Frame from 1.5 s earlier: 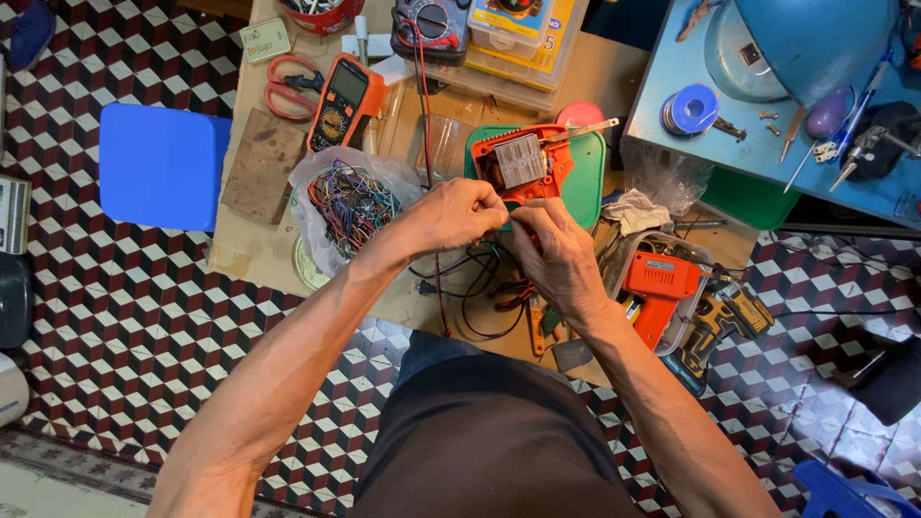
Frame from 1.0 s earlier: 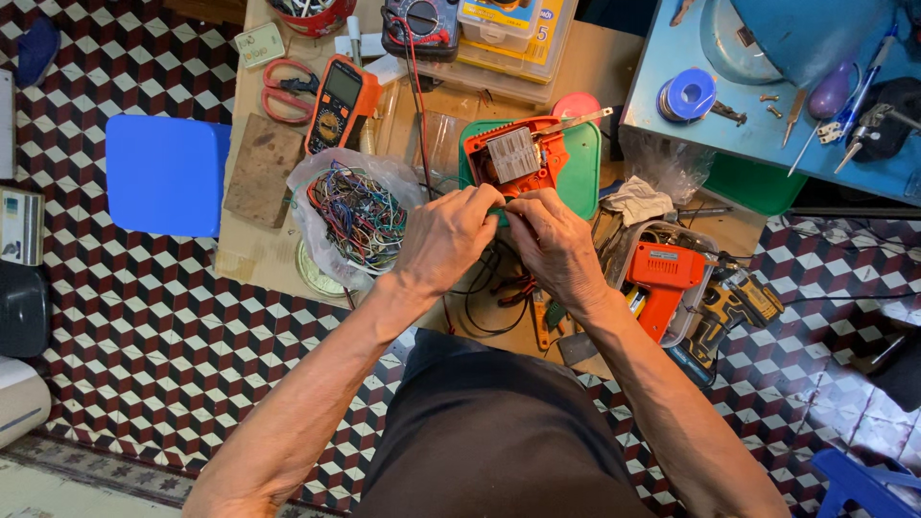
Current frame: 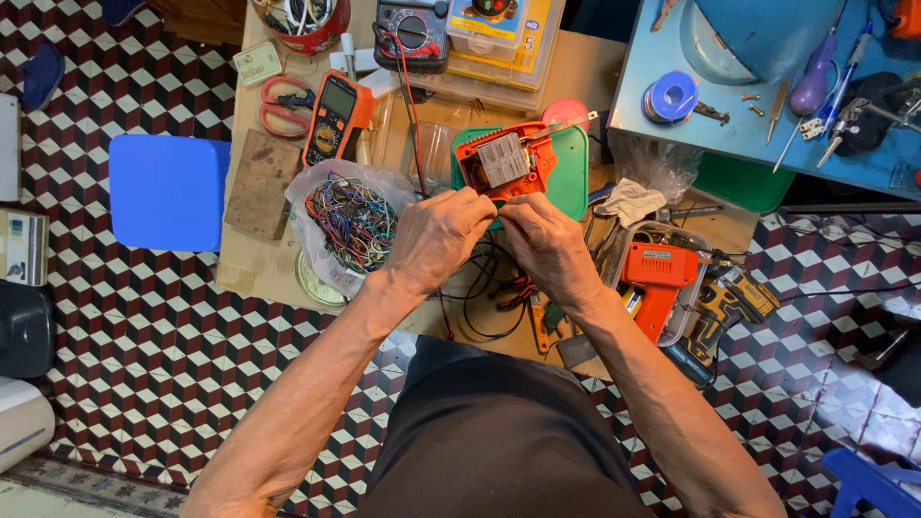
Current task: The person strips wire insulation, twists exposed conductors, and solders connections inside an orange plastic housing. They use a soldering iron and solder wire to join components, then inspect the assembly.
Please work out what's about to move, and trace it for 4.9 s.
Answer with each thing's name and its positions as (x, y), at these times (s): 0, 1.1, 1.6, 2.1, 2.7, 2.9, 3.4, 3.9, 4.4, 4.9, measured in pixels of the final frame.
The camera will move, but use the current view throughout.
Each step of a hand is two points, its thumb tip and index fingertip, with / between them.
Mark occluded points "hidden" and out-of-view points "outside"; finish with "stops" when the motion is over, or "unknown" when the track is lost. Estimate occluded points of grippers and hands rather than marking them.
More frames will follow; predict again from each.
orange soldering gun: (659, 273) (659, 273) (659, 273) (659, 273) (659, 273) (659, 273) (666, 266) (725, 293) outside outside
thin green wires: (497, 211) (491, 212) (502, 209) (500, 207) (504, 213) (516, 212) (512, 206) (507, 199) hidden hidden
left hand: (491, 223)/(488, 215) (489, 218)/(482, 202) (493, 219)/(486, 199) (493, 220)/(491, 209) (496, 224)/(492, 202) (508, 216)/(504, 206) (503, 211)/(496, 206) (499, 203)/(490, 197) (690, 244)/(696, 198) (733, 303)/(734, 275)
right hand: (501, 227)/(502, 212) (506, 227)/(505, 216) (540, 234)/(547, 208) (510, 223)/(507, 209) (657, 240)/(679, 214) (720, 294)/(734, 284) (639, 298)/(688, 287) (696, 318)/(718, 305) outside outside

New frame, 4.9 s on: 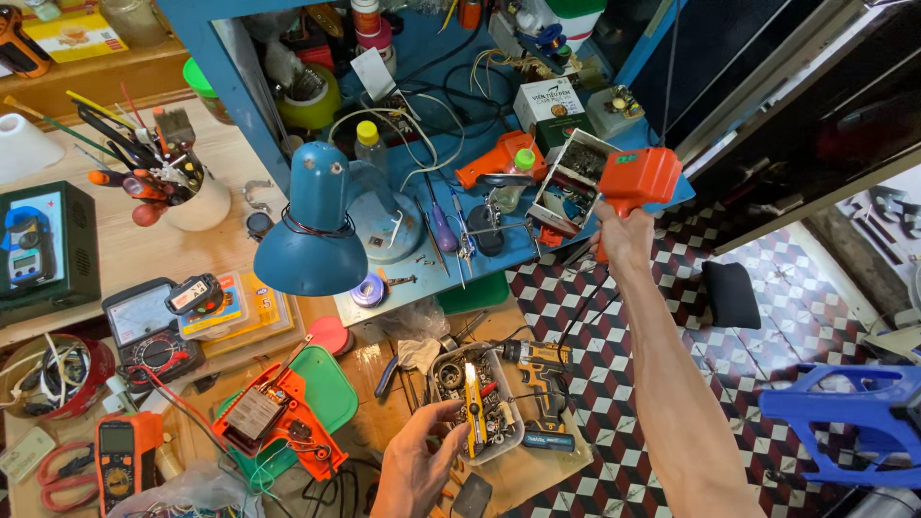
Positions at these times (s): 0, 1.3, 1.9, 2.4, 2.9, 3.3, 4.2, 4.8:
orange soldering gun: (636, 181) (618, 243) (523, 454) outside outside outside outside outside
blue spool of solder wire: (368, 289) (368, 289) (367, 312) outside outside outside outside outside
left hand: (463, 431)/(456, 407) (374, 366)/(357, 345) (363, 323)/(345, 290) outside outside outside outside outside
right hand: (597, 202)/(602, 216) (596, 232)/(602, 224) (514, 437)/(512, 436) outside/(418, 487) outside outside outside outside

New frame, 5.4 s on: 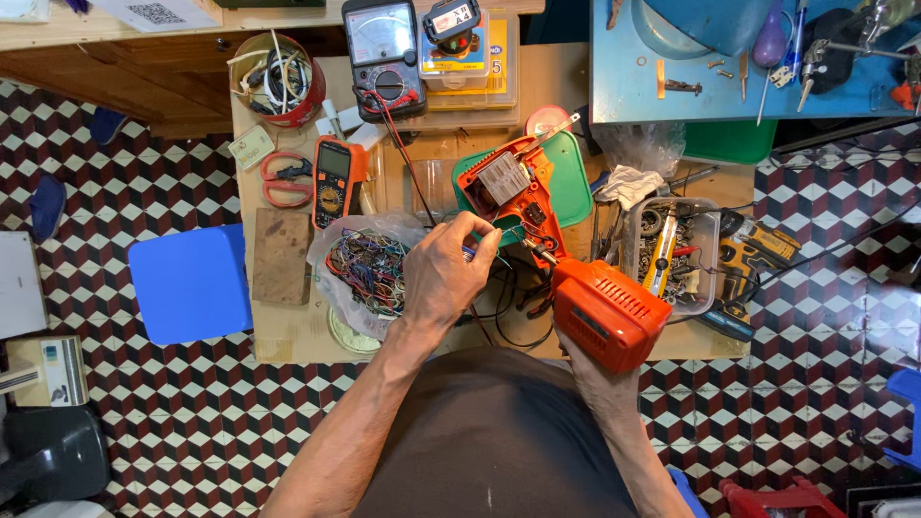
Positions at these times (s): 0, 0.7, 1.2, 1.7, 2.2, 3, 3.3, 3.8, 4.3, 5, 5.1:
blue spool of solder wire: (468, 253) (471, 251) (474, 249) (475, 248) (474, 246) (453, 241) (426, 241) (417, 248) stops
left hand: (498, 235)/(486, 235) (501, 234)/(484, 238) (499, 236)/(484, 240) (502, 234)/(487, 238) (502, 232)/(486, 236) (484, 220)/(473, 225) (457, 213)/(449, 221) (446, 223)/(440, 230) stops
right hand: (552, 330)/(584, 290) (549, 331)/(572, 291) (548, 333)/(571, 296) (558, 334)/(549, 309) (547, 335)/(569, 296) (562, 339)/(550, 314) (551, 339)/(562, 304) (564, 346)/(551, 322) stops

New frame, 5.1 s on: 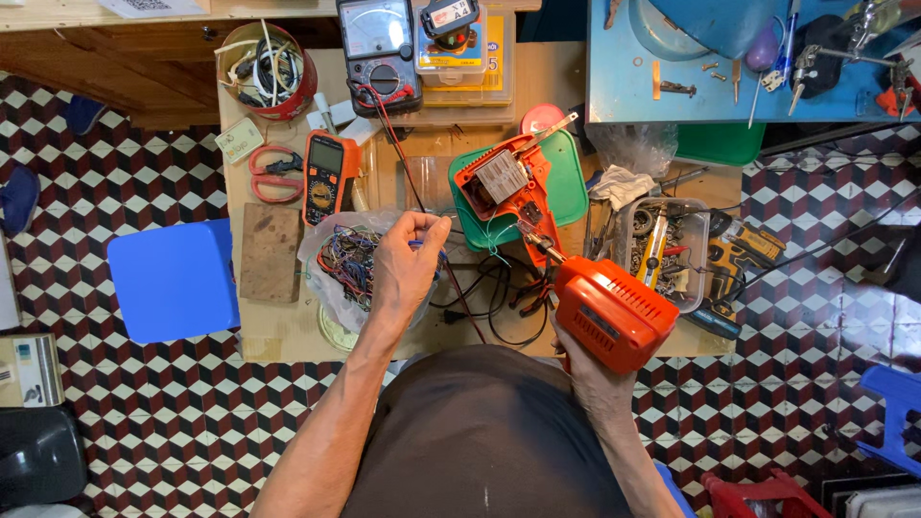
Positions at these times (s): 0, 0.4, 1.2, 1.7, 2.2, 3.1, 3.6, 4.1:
orange soldering gun: (613, 311) (606, 310) (836, 303) outside outside outside (687, 296) (630, 288)
blue spool of solder wire: (416, 245) (416, 245) (499, 274) (604, 268) (648, 259) (623, 241) (440, 240) (459, 253)
left hand: (446, 223)/(440, 228) (447, 225)/(440, 230) (493, 223)/(512, 251) (617, 270)/(621, 242) (667, 258)/(659, 240) (641, 242)/(643, 218) (459, 223)/(456, 221) (477, 226)/(476, 242)
right hand: (559, 340)/(549, 319) (558, 345)/(549, 321) (777, 281)/(792, 275) outside outside outside (621, 305)/(633, 284) (576, 309)/(575, 299)

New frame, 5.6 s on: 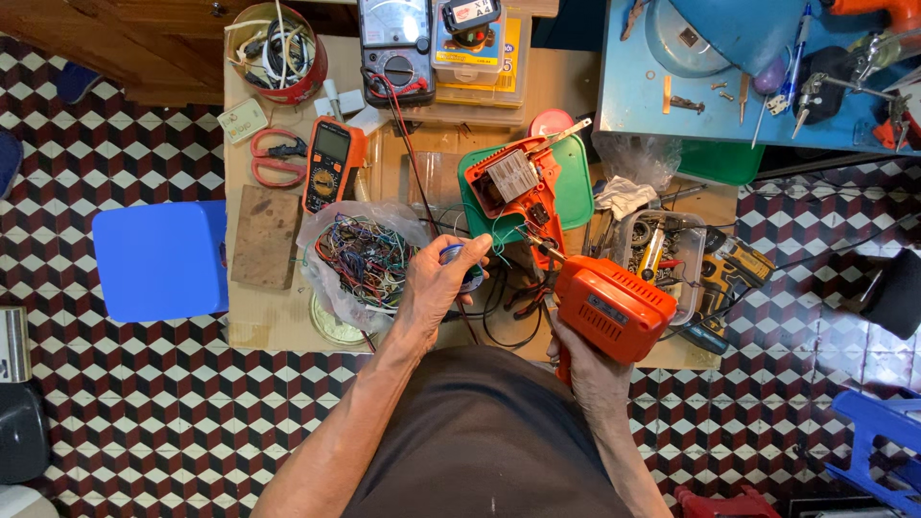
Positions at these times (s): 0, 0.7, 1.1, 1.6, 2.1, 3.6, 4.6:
orange soldering gun: (612, 307) (612, 306) (612, 308) (613, 306) (619, 312) (614, 307) (666, 392)
blue spool of solder wire: (459, 263) (460, 263) (460, 263) (460, 263) (460, 262) (459, 263) (446, 281)
left hand: (483, 242)/(479, 253) (484, 242)/(480, 253) (484, 242)/(480, 253) (483, 242)/(479, 254) (482, 242)/(478, 252) (483, 242)/(479, 253) (468, 260)/(469, 268)
right hand: (558, 329)/(563, 314) (558, 327)/(562, 315) (558, 328)/(562, 315) (556, 328)/(561, 314) (564, 332)/(570, 316) (558, 326)/(565, 312) (602, 381)/(631, 366)

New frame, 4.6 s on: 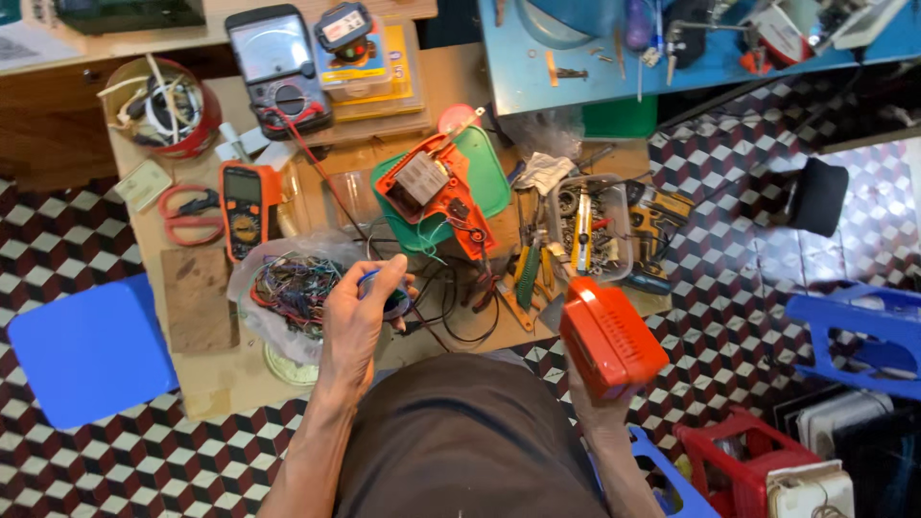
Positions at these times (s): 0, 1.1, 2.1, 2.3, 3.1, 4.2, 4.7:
orange soldering gun: (609, 340) (597, 239) (578, 233) stops
blue spool of solder wire: (383, 291) (513, 251) hidden hidden hidden hidden hidden
left hand: (397, 265)/(404, 272) (530, 250)/(511, 240) (395, 295)/(386, 284) (402, 263)/(397, 243) (426, 271)/(427, 255) (395, 256)/(388, 239) (418, 265)/(406, 235)
right hand: (562, 347)/(584, 324) (591, 263)/(621, 241) (499, 276)/(498, 267) (464, 292)/(462, 278) (422, 283)/(427, 253) (430, 273)/(437, 251) (423, 265)/(432, 251)

